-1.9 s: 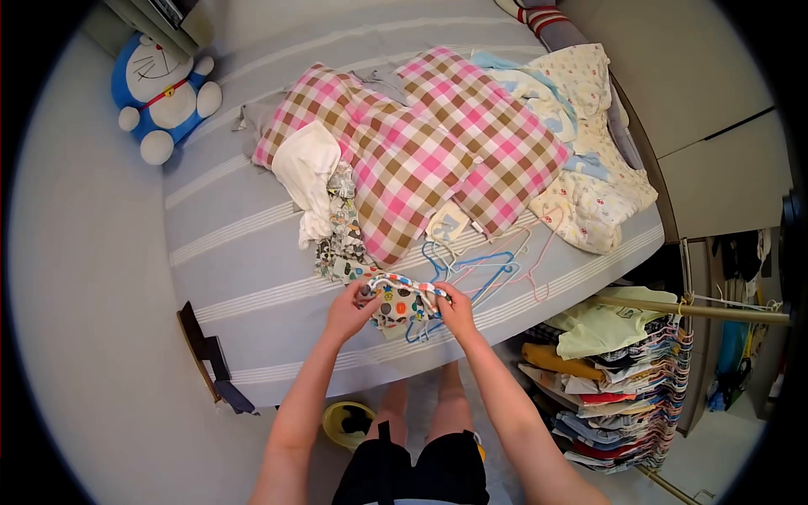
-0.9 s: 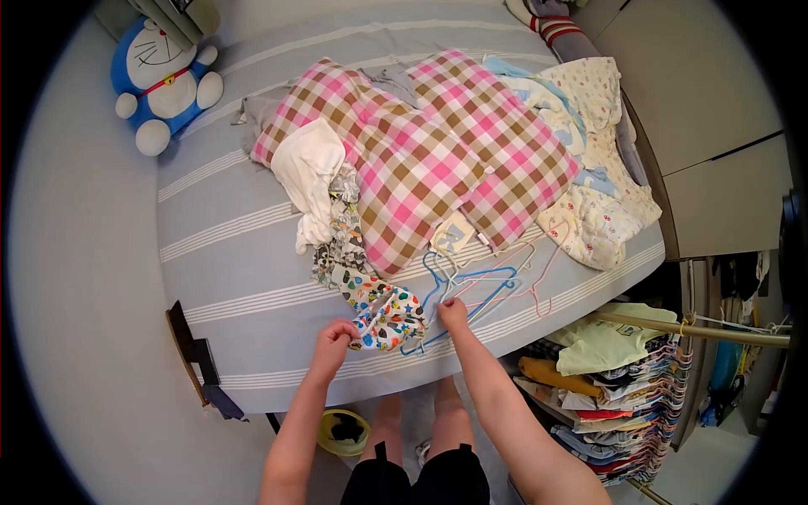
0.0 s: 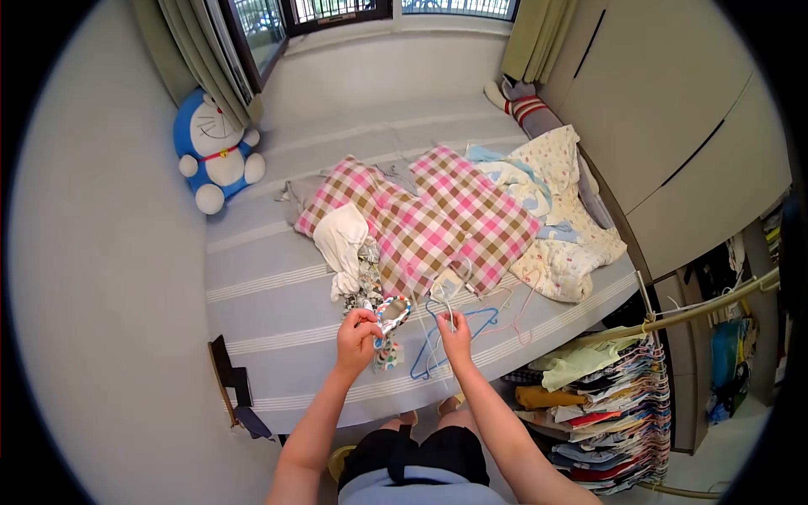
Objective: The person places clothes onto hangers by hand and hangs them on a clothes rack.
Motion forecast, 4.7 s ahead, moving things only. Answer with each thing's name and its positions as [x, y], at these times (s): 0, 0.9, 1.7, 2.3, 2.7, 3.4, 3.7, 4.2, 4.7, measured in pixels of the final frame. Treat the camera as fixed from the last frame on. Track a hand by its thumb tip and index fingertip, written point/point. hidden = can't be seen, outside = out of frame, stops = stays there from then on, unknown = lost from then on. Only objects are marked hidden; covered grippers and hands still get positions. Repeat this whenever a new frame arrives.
colorful dotted shorts: [390, 326] [367, 341] [378, 321] [403, 333] [377, 341] [393, 344] [404, 354] [412, 348] [438, 324]
white hanger: [452, 309] [423, 367] [452, 397] [503, 366] [475, 390] [452, 390] [462, 397] [476, 399] [505, 370]
left hand: [368, 331]/[377, 336] [331, 342]/[327, 315] [422, 368]/[420, 340] [411, 326]/[408, 316] [370, 307]/[371, 301] [371, 339]/[376, 330] [356, 336]/[359, 330] [374, 342]/[373, 343] [373, 311]/[368, 310]
right hand: [437, 321]/[445, 315] [433, 354]/[444, 351] [428, 354]/[426, 344] [473, 349]/[484, 336] [428, 375]/[437, 367] [455, 354]/[452, 343] [463, 373]/[467, 363] [480, 364]/[481, 368] [516, 351]/[512, 357]

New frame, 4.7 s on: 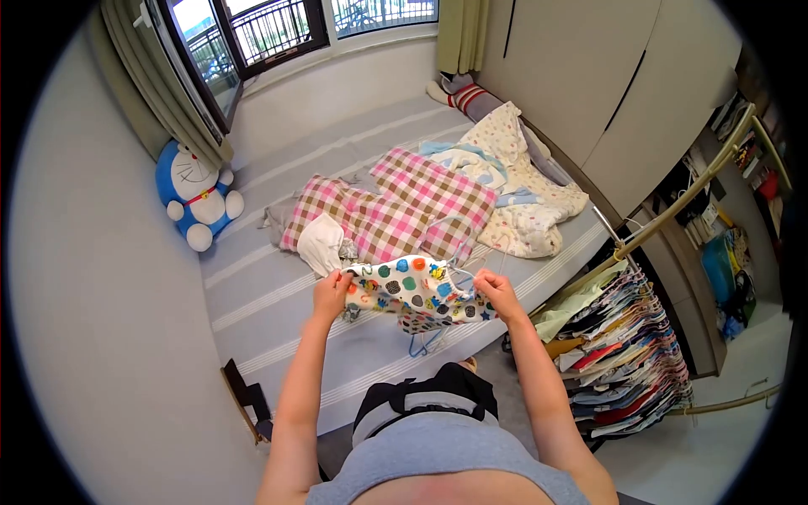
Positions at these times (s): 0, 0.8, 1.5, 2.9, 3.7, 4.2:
colorful dotted shorts: [414, 289] [521, 295] [563, 303] [584, 293] stops
white hanger: [444, 269] [573, 277] [608, 279] hidden hidden hidden
blue hanger: [425, 341] [425, 341] [425, 341] [425, 341] [422, 321] [409, 307]
left hand: [350, 276]/[347, 279] [512, 283]/[510, 272] [586, 287]/[593, 282] [466, 311]/[465, 305] [377, 326]/[375, 328] [347, 320]/[349, 320]
right hand: [475, 281]/[475, 289] [564, 305]/[561, 297] [596, 300]/[591, 298] [513, 318]/[510, 317] [389, 313]/[391, 310] [378, 273]/[375, 280]

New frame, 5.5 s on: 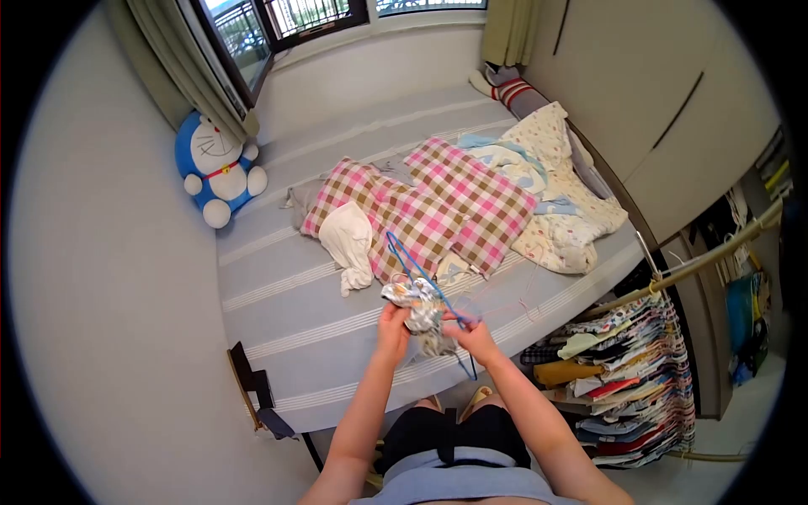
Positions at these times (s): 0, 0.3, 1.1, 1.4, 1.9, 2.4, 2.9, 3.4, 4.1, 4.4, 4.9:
blue hanger: [432, 294] [503, 295] [590, 314] [594, 328] [590, 356] [590, 347] [616, 351] [613, 352] [571, 344] [568, 359] [585, 350]
gray patterned shorts: [420, 311] [438, 306] [533, 354] [534, 344] [488, 353] [522, 348] [550, 371] [550, 371] [528, 366] [528, 370] [541, 371]
left hand: [405, 304]/[406, 295] [457, 318]/[454, 307] [514, 359]/[529, 355] [523, 356]/[532, 331] [488, 340]/[478, 310] [583, 376]/[587, 346] [593, 363]/[583, 361] [584, 360]/[581, 354] [525, 369]/[524, 359] [527, 379]/[523, 374] [500, 352]/[495, 349]
right hand: [447, 328]/[443, 321] [495, 329]/[492, 321] [590, 320]/[593, 316] [590, 332]/[595, 330] [605, 356]/[600, 357] [585, 356]/[582, 354] [610, 346]/[609, 345] [594, 365]/[587, 350] [589, 363]/[588, 354] [598, 365]/[595, 359] [596, 358]/[599, 357]

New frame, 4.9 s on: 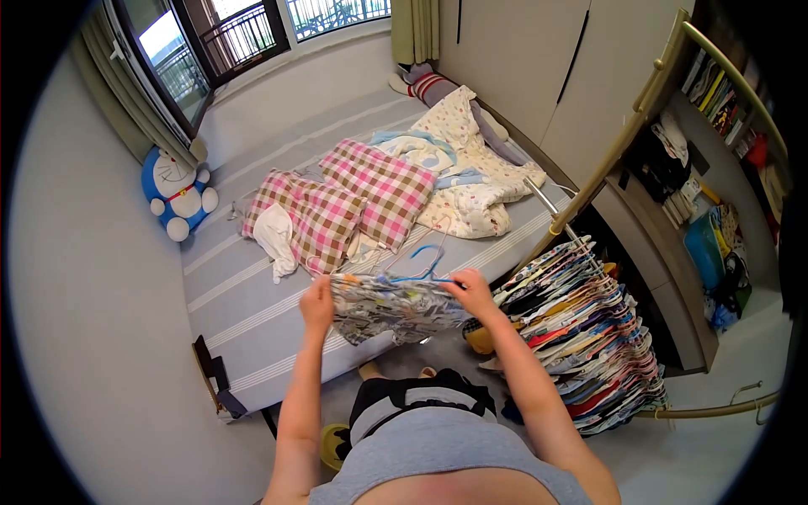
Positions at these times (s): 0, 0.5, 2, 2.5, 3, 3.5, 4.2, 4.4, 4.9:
blue hanger: [418, 276] [454, 263] [530, 258] [557, 241] [562, 264] hidden hidden hidden hidden
gray patterned shorts: [394, 307] [416, 302] [505, 275] [522, 282] [534, 277] stops
cream hanger: [335, 303] [335, 303] [335, 303] [335, 303] [335, 303] [335, 303] [362, 304] [366, 281] [386, 265]
left hand: [328, 280]/[330, 280] [354, 273]/[353, 272] [510, 273]/[510, 268] [545, 259]/[543, 254] [547, 280]/[552, 270] [459, 290]/[460, 280] [326, 292]/[328, 292] [316, 278]/[320, 278] [294, 259]/[290, 259]
right hand: [441, 287]/[450, 288] [471, 273]/[471, 282] [530, 286]/[532, 275] [544, 295]/[542, 285] [548, 299]/[546, 286] [484, 290]/[479, 286] [352, 289]/[353, 284] [329, 253]/[329, 257] [354, 256]/[357, 266]

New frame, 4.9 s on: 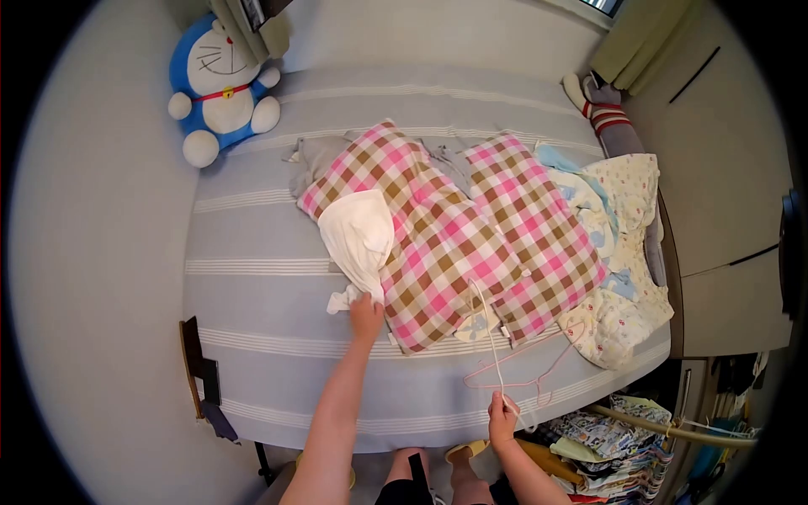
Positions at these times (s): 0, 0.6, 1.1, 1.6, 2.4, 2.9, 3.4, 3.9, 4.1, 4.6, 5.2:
cream hanger: [496, 360] [518, 425] [603, 468] [625, 449] [621, 467] [625, 485] [633, 489] [655, 479] [640, 480] [616, 467] [578, 478]
white garment: [357, 240] [503, 401] [593, 479] [605, 496] [607, 493] [604, 464] outside [603, 471] [581, 476] [568, 491] [583, 487]
left hand: [379, 305]/[371, 300] [507, 417]/[487, 376] outside/[633, 471] outside/[655, 499] outside/[642, 504] [650, 500]/[660, 461] outside outside outside outside outside
right hand: [497, 393]/[493, 408] [510, 436]/[511, 425] [615, 492]/[610, 493] [604, 502]/[616, 490] [623, 501]/[624, 492] outside outside [593, 477]/[600, 463] [591, 469]/[590, 459] [617, 471]/[619, 462] [640, 476]/[641, 470]

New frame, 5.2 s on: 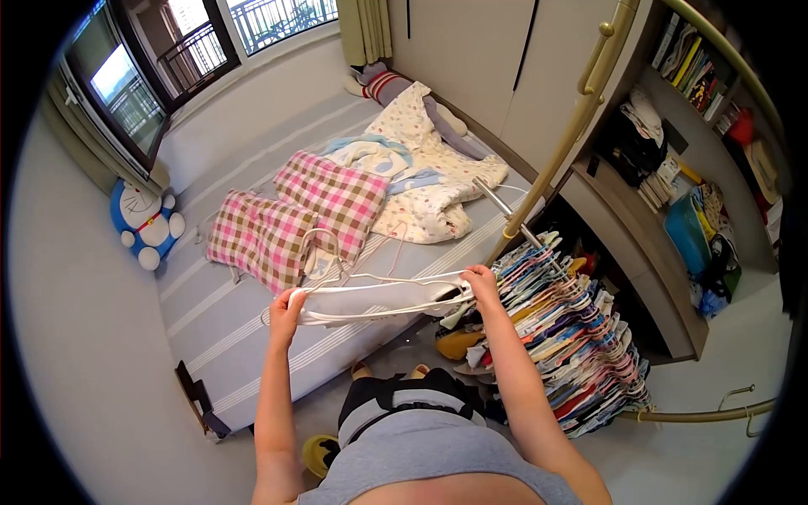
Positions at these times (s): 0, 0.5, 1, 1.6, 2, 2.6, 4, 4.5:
cream hanger: [356, 290] [357, 287] [317, 278] [330, 290] [339, 304] [386, 325] [515, 263] hidden
white garment: [381, 302] [380, 310] [343, 291] [317, 302] [322, 312] [365, 326] [506, 259] [476, 271]
left hand: [302, 294]/[306, 292] [301, 289]/[303, 285] [283, 275]/[284, 271] [287, 265]/[288, 248] [293, 268]/[297, 258] [367, 290]/[371, 288] [507, 268]/[506, 265] [390, 283]/[390, 281]
right hand: [462, 274]/[465, 271] [469, 275]/[471, 272] [419, 275]/[424, 268] [336, 291]/[351, 296] [345, 307]/[360, 315] [391, 306]/[392, 303] [501, 305]/[504, 291] [438, 293]/[435, 289]

